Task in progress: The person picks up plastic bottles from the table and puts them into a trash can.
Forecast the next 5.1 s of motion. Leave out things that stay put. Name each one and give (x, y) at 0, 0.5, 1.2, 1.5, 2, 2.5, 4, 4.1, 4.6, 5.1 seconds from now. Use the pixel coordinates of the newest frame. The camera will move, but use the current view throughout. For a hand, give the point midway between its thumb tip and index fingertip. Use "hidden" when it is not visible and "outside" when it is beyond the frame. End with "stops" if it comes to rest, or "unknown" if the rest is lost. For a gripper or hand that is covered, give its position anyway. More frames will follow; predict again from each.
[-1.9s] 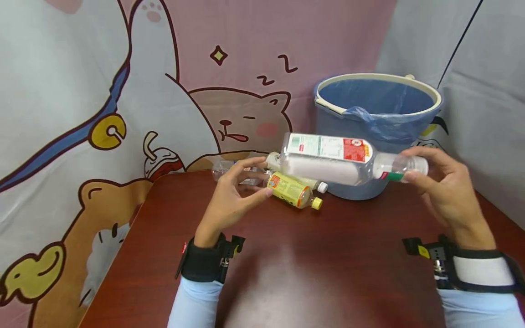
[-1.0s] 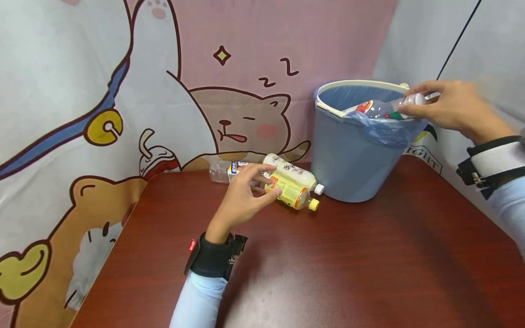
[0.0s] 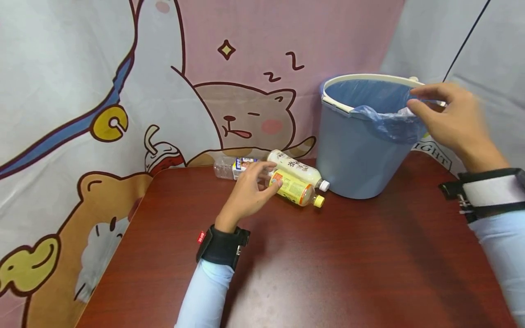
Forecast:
yellow-label bottle with yellow cap: (294, 189) (294, 189) (298, 192) (295, 196) (297, 202) (309, 202) (317, 206) (328, 192) (405, 85) (381, 100)
left hand: (278, 175) (272, 178) (279, 187) (279, 194) (277, 199) (277, 204) (284, 205) (282, 201) (273, 194) (270, 195)
right hand: (411, 97) (377, 167) (352, 189) (357, 186) (365, 184) (358, 191) (362, 200) (376, 188) (462, 76) (414, 88)

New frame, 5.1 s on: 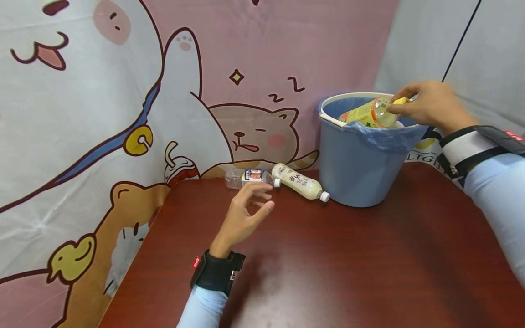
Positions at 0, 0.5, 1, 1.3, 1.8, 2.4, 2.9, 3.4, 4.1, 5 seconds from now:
yellow-label bottle with yellow cap: (369, 115) (349, 120) stops
clear water bottle with a face on its blue label: (250, 179) (250, 179) (250, 179) (250, 179) (250, 179) (254, 180) (253, 185) (247, 181) (282, 205) (292, 205)
left hand: (271, 197) (272, 197) (272, 196) (267, 196) (245, 182) (245, 177) (240, 187) (234, 175) (255, 201) (264, 202)
right hand: (396, 104) (384, 115) (380, 113) (351, 151) (318, 202) (297, 224) (296, 229) (311, 217) (332, 197) (335, 200)

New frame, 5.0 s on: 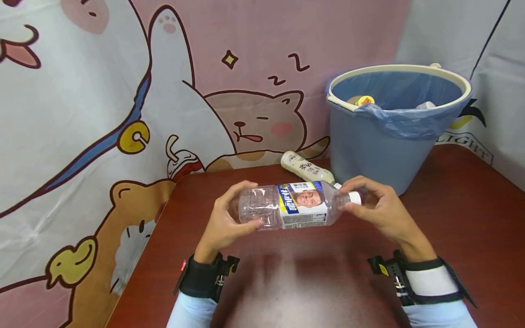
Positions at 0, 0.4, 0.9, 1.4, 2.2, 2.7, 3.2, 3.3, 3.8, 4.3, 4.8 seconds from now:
clear water bottle with a face on its blue label: (294, 206) (291, 196) (381, 90) (398, 93) (396, 98) stops
cream-colored bottle with white cap: (308, 169) (308, 169) (308, 169) (308, 169) (308, 169) (308, 169) (308, 169) (308, 169) (309, 175) (302, 183) (291, 173)
left hand: (260, 205) (252, 190) (253, 187) (257, 189) (260, 191) (263, 197) (279, 173) (282, 168) (291, 163) (282, 184) (270, 169)
right hand: (343, 201) (341, 195) (441, 101) (428, 84) (396, 118) (351, 189) (345, 191) (346, 191) (343, 192) (345, 192) (349, 191)

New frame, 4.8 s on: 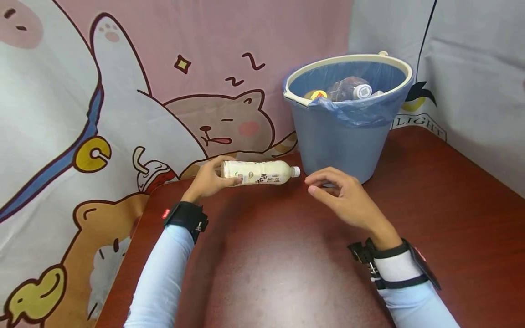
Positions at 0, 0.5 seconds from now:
cream-colored bottle with white cap: (257, 173) (250, 208)
left hand: (237, 172) (214, 217)

